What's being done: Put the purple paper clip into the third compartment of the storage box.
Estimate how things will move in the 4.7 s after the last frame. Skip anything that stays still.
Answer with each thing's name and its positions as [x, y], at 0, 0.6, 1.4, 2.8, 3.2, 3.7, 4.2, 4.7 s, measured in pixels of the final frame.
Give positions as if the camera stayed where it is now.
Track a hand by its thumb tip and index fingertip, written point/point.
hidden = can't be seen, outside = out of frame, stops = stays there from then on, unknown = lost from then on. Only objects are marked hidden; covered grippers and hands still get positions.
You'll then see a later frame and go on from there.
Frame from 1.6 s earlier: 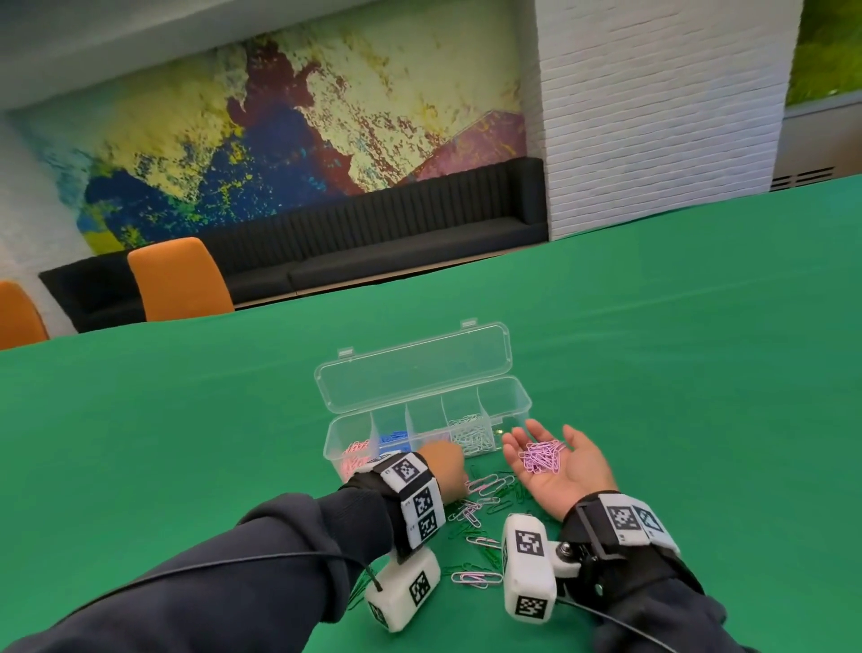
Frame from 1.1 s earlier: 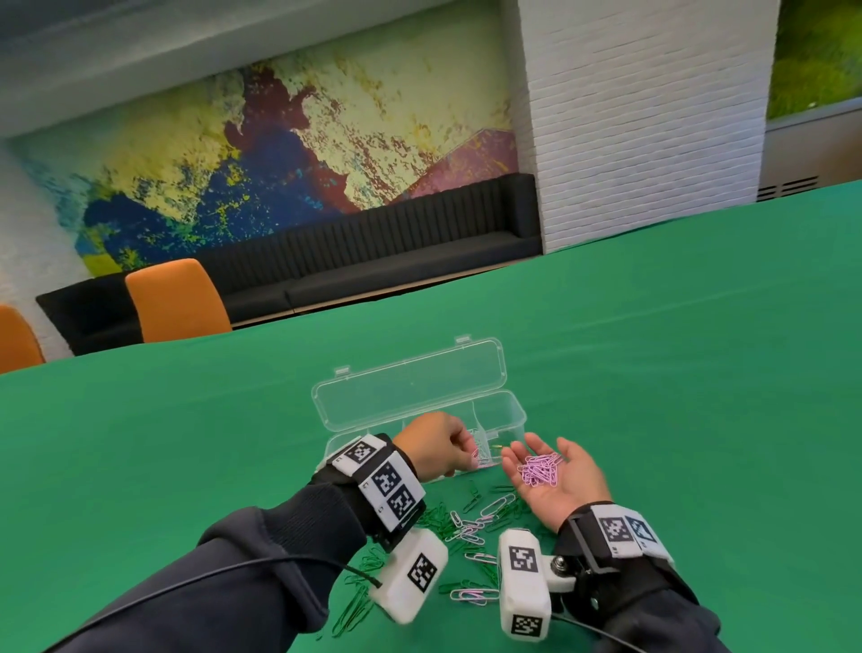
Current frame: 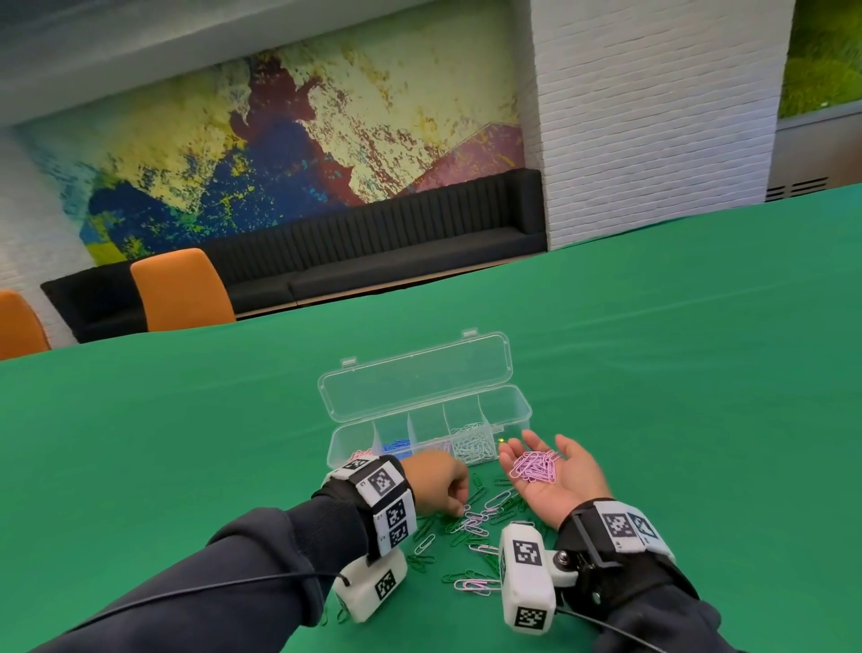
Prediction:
bunch of purple paper clips: [535, 466] [529, 470] [456, 396] [413, 456] stops
small bunch of purple paper clips: hidden hidden hidden hidden [407, 495] [402, 488] [407, 515] [409, 516]
left hand: [466, 508]/[463, 496] [479, 419]/[478, 426] [358, 451]/[372, 447] [397, 476]/[413, 477] [401, 480]/[418, 477] [401, 474]/[417, 465] [393, 483]/[415, 481] [396, 487]/[418, 487]
right hand: [552, 435]/[520, 436] [547, 437]/[514, 439] [460, 360]/[428, 374] [459, 473]/[456, 470] [479, 494]/[473, 486] [466, 481]/[467, 480] [471, 506]/[481, 497] [470, 526]/[467, 509]

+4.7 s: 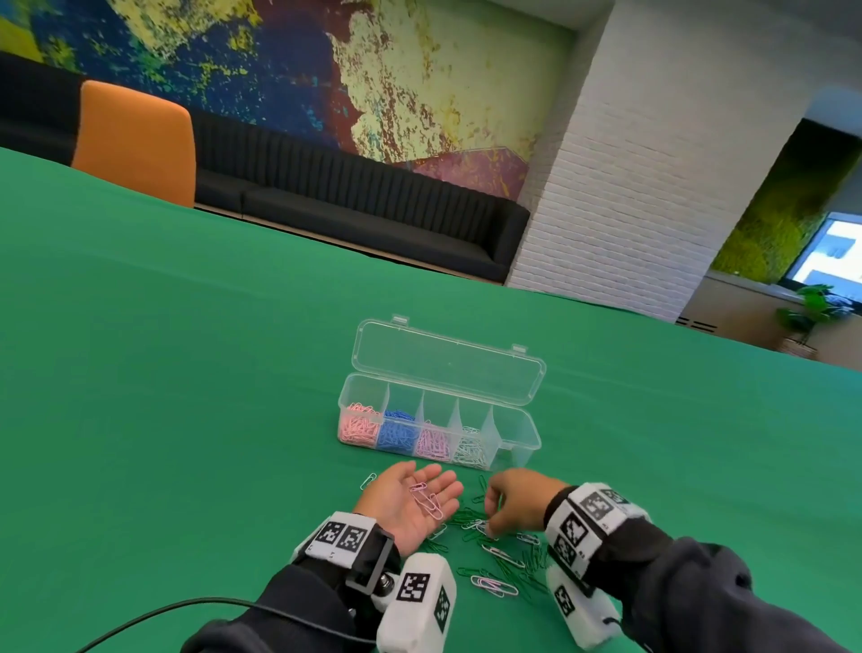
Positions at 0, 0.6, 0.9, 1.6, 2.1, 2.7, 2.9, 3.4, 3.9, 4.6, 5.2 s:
small bunch of purple paper clips: [426, 499] [419, 499] [419, 497] [424, 498] [426, 502] [328, 426] [358, 445] [423, 500] [422, 497] [418, 501] [433, 510]
left hand: [417, 467]/[445, 475] [416, 466]/[445, 472] [413, 464]/[445, 468] [415, 469]/[449, 472] [420, 468]/[451, 475] [337, 401]/[347, 409] [364, 419]/[378, 423] [421, 466]/[450, 475] [415, 462]/[446, 473] [423, 469]/[437, 481] [428, 477]/[463, 485]
right hand: [483, 526]/[487, 511] [474, 462]/[478, 464] [482, 522]/[484, 519] [498, 535]/[500, 533] [503, 525]/[511, 529] [472, 525]/[477, 522] [485, 586]/[487, 572] [467, 454]/[475, 462] [478, 554]/[482, 561] [524, 530]/[529, 531] [546, 532]/[566, 538]

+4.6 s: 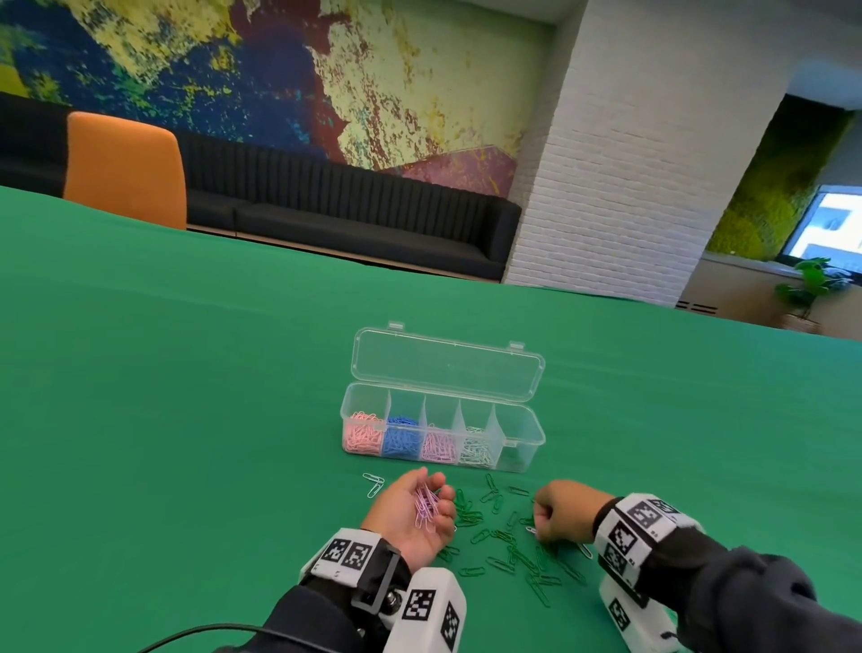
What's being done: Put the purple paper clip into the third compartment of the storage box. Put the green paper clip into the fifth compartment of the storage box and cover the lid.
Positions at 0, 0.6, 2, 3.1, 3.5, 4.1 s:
small bunch of purple paper clips: [426, 505] [442, 513] hidden hidden hidden hidden
left hand: [428, 473]/[443, 484] [435, 480]/[469, 485] [438, 376]/[454, 375] [392, 474]/[396, 480] [381, 491]/[386, 476] [375, 484]/[359, 495]
right hand: [534, 526]/[539, 527] [557, 527]/[576, 531] [567, 442]/[553, 443] [473, 485]/[475, 496] [432, 514]/[426, 491] [450, 520]/[453, 522]

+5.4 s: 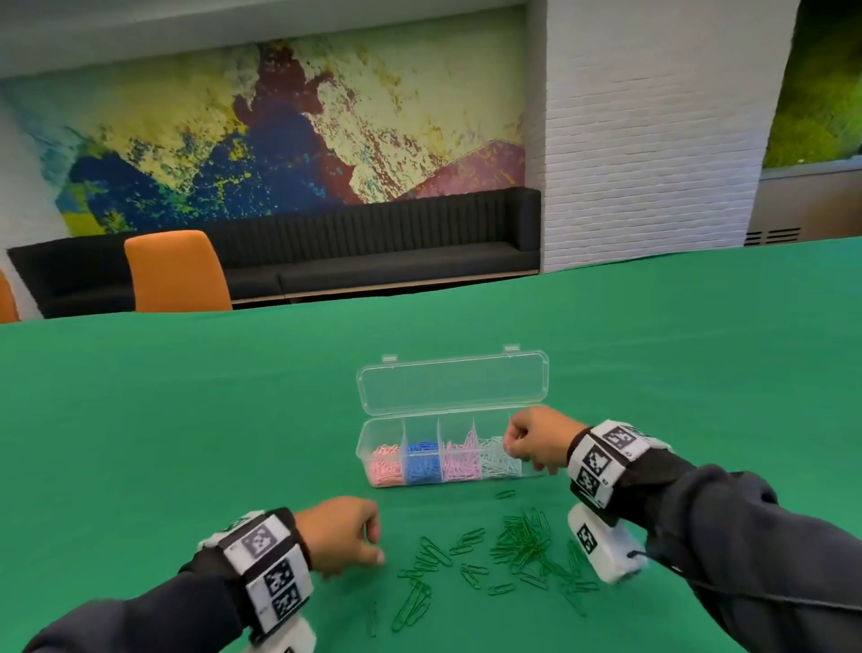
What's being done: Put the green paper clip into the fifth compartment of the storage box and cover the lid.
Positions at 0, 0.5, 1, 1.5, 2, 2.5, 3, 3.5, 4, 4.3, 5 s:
bunch of green paper clips: [501, 555] [501, 555] [497, 569] [503, 582] [471, 573] [542, 439] [534, 447] stops
left hand: [389, 555]/[378, 540] [453, 568]/[449, 551] [482, 551]/[475, 517] [460, 583]/[456, 543] [392, 549]/[404, 534] [423, 510]/[432, 504] [445, 504]/[451, 502] [494, 551]/[496, 517] [453, 585]/[470, 538] [464, 630]/[500, 562] [480, 652]/[482, 562]
right hand: [508, 442]/[511, 449] [487, 494]/[487, 501] [495, 531]/[496, 542] [549, 582]/[567, 550] [483, 584]/[477, 562] [547, 450]/[540, 440] [540, 401]/[535, 391] [532, 578]/[522, 565] [584, 437]/[569, 417] [576, 481]/[569, 467] [500, 639]/[500, 558]

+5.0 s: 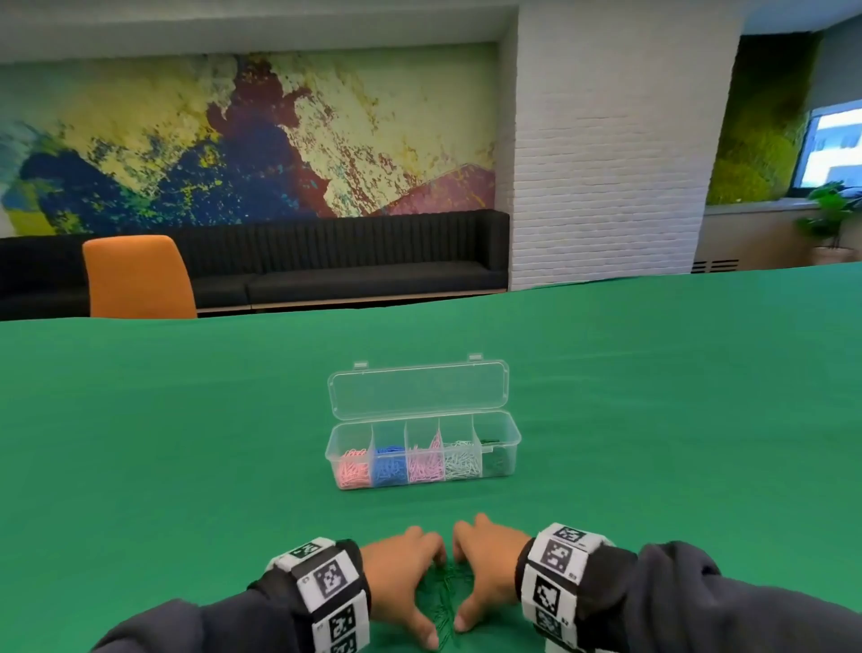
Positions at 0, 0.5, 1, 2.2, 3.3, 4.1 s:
left hand: [438, 635]/[443, 555] [460, 565]/[472, 553] [463, 537]/[469, 535] [404, 625]/[414, 575] [478, 466]/[483, 468] [427, 624]/[424, 586]
right hand: [458, 623]/[459, 551] [525, 546]/[509, 555] [499, 409]/[495, 408] [494, 607]/[482, 584] [526, 439]/[527, 435] [527, 603]/[527, 592]

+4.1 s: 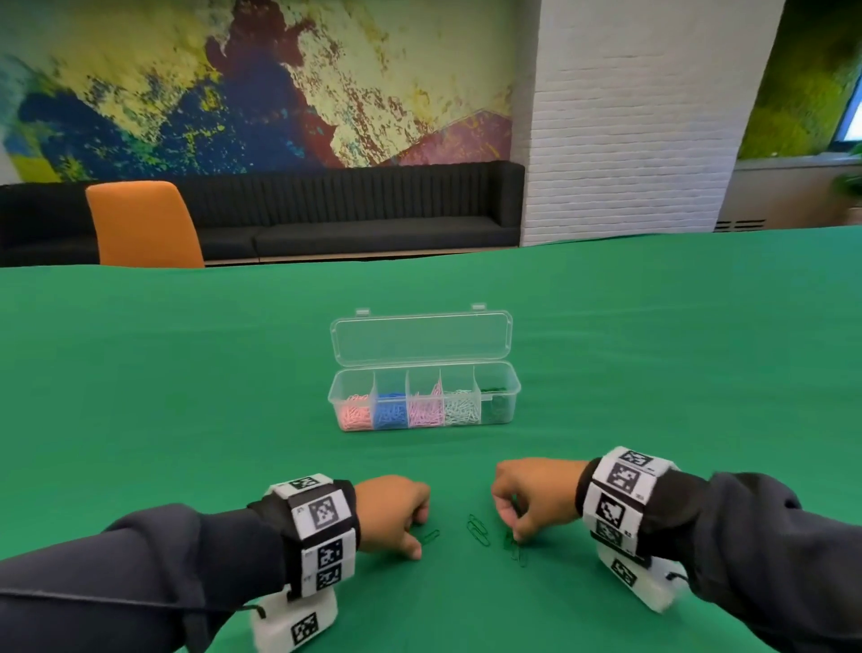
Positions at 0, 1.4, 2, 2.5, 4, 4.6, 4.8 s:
left hand: [422, 549]/[420, 517] [423, 514]/[426, 515] [402, 525]/[414, 524] [426, 534]/[435, 522] [426, 359]/[443, 357] [340, 425]/[349, 401] [336, 426]/[346, 411]
right hand: [516, 534]/[516, 524] [491, 537]/[494, 541] [505, 420]/[510, 424] [492, 383]/[500, 383] [507, 367]/[515, 367] [515, 403]/[521, 386] [516, 409]/[523, 387]

